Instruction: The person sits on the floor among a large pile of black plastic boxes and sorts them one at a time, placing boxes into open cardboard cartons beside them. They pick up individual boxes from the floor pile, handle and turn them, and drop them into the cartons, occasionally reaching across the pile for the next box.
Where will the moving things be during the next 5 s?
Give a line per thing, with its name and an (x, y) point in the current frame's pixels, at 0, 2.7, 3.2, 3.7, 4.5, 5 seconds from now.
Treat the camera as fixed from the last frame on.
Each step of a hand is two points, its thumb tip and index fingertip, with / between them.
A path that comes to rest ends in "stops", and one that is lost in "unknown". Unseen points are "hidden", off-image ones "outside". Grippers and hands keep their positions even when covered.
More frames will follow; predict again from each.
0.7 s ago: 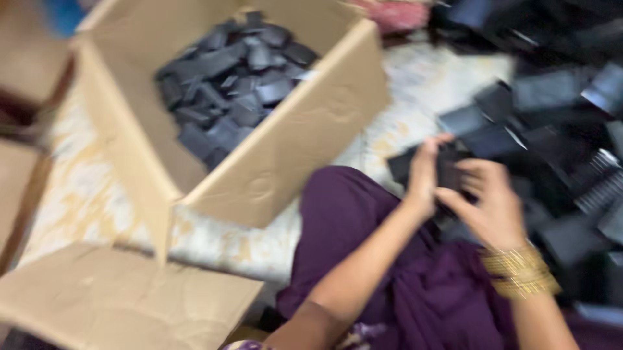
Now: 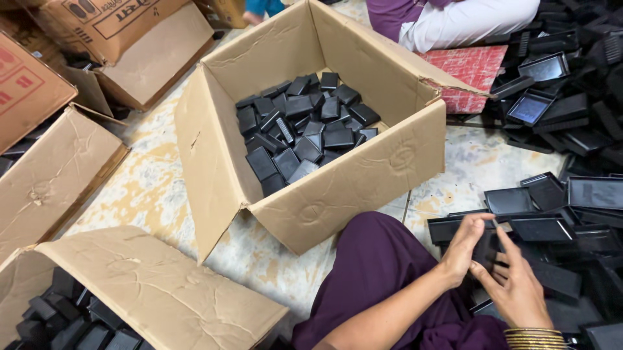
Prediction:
black plastic box half: hidden hidden outside (524, 267) (468, 237) (479, 245)
black plastic box lid: hidden hidden hidden hidden (527, 253) (498, 255)
left hand: (478, 221)/(493, 220) (426, 201)/(435, 204) (507, 258)/(511, 261) (520, 283)/(525, 246) (451, 204)/(481, 205) (467, 215)/(489, 212)
right hand: (471, 267)/(505, 231) outside outside (570, 276)/(576, 258) (514, 272)/(543, 269) (472, 270)/(506, 237)

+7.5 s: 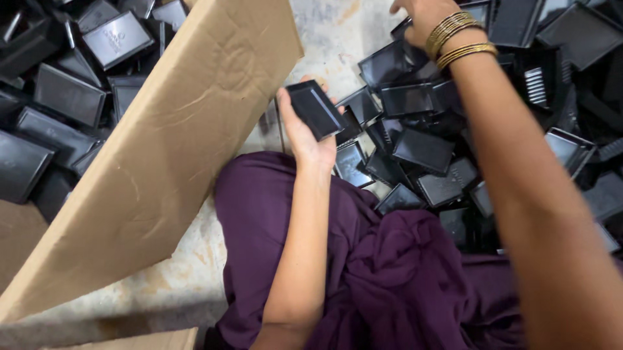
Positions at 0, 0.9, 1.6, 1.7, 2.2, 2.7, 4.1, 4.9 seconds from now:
black plastic box half: (314, 109) (377, 133) (382, 133) (383, 130) (379, 133) (356, 152) hidden hidden
black plastic box lid: hidden (423, 127) (400, 131) (400, 129) (388, 130) (360, 145) hidden hidden
black plastic box: hidden hidden hidden hidden hidden hidden (621, 104) (506, 125)
left hand: (280, 90)/(310, 77) (383, 103)/(397, 102) (364, 106)/(378, 77) (366, 103)/(381, 76) (345, 101)/(368, 84) (313, 100)/(330, 123) (351, 337)/outside outside
right hand: (404, 30)/(388, 9) (397, 156)/(426, 130) (386, 161)/(422, 104) (384, 160)/(420, 104) (389, 157)/(409, 118) (374, 172)/(385, 156) (613, 112)/(622, 105) (490, 151)/(543, 125)

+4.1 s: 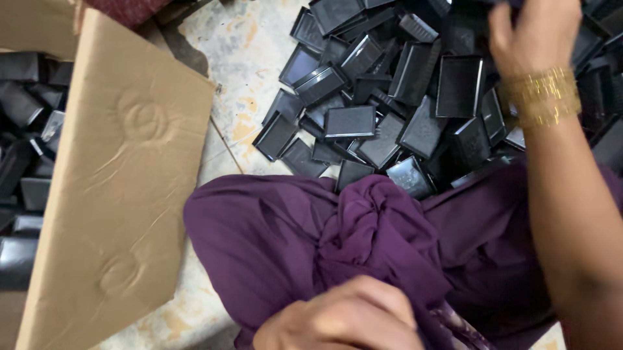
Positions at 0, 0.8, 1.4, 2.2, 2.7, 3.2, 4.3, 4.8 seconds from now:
black plastic box: (508, 6) (419, 70) (385, 81) (359, 122) (351, 111) (342, 123) hidden hidden
black plastic box half: hidden hidden hidden hidden hidden hidden (318, 131) (285, 116)
left hand: (283, 306)/(306, 326) outside (340, 108)/(353, 85) (324, 107)/(338, 78) (318, 109)/(336, 82) (337, 112)/(317, 101) (297, 104)/(296, 95) (232, 116)/(245, 82)
right hand: (505, 16)/(509, 6) (420, 98)/(449, 56) (381, 112)/(408, 95) (364, 134)/(376, 77) (354, 140)/(364, 86) (345, 153)/(345, 132) (326, 109)/(326, 102) unknown

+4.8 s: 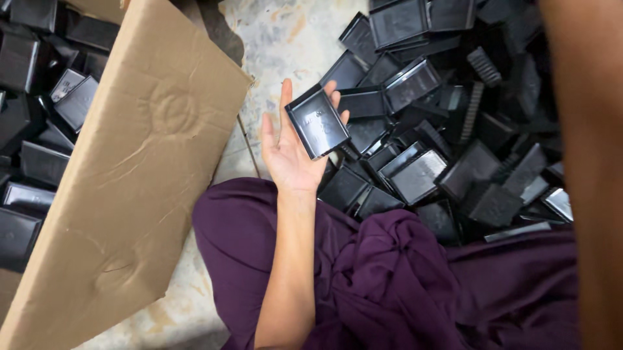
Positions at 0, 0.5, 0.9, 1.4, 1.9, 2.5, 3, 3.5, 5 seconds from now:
black plastic box half: (316, 121) (331, 121) (353, 140) (358, 135) (354, 143) (356, 145) (103, 65) (109, 118) hidden
black plastic box lid: hidden hidden (376, 139) (369, 135) (359, 139) (360, 141) (107, 62) (109, 116) hidden
left hand: (267, 116)/(287, 82) (292, 102)/(317, 72) (339, 123)/(361, 88) (340, 128)/(361, 97) (343, 125)/(344, 119) (340, 120)/(330, 136) (176, 175)/(202, 132) (237, 126)/(255, 119) (325, 115)/(334, 103)

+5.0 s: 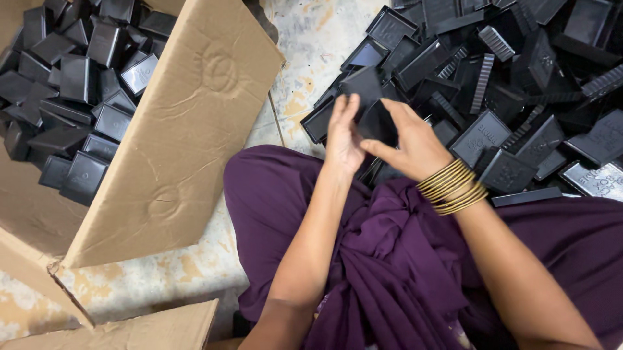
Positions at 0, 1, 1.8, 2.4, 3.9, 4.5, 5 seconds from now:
black plastic box half: (363, 92) (364, 110) (369, 106) (362, 118) hidden hidden hidden
black plastic box lid: hidden (391, 111) (381, 105) (369, 113) hidden hidden hidden
left hand: (346, 95)/(356, 87) (351, 89)/(367, 72) (354, 92)/(371, 68) (354, 94)/(347, 98) (379, 128)/(348, 85) (373, 131)/(374, 92) (401, 141)/(393, 99)
right hand: (367, 143)/(381, 99) (382, 124)/(394, 92) (370, 133)/(396, 72) (377, 137)/(381, 107) (474, 131)/(466, 113) (477, 114)/(466, 79) (519, 79)/(510, 59)

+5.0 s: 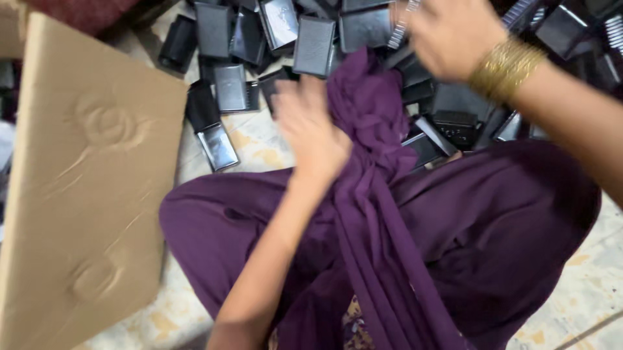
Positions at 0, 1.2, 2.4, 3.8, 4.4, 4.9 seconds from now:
right hand: (420, 47)/(406, 30) (567, 28)/outside (540, 66)/(550, 33) (488, 211)/(493, 182) (467, 198)/(473, 171) (473, 195)/(477, 168)

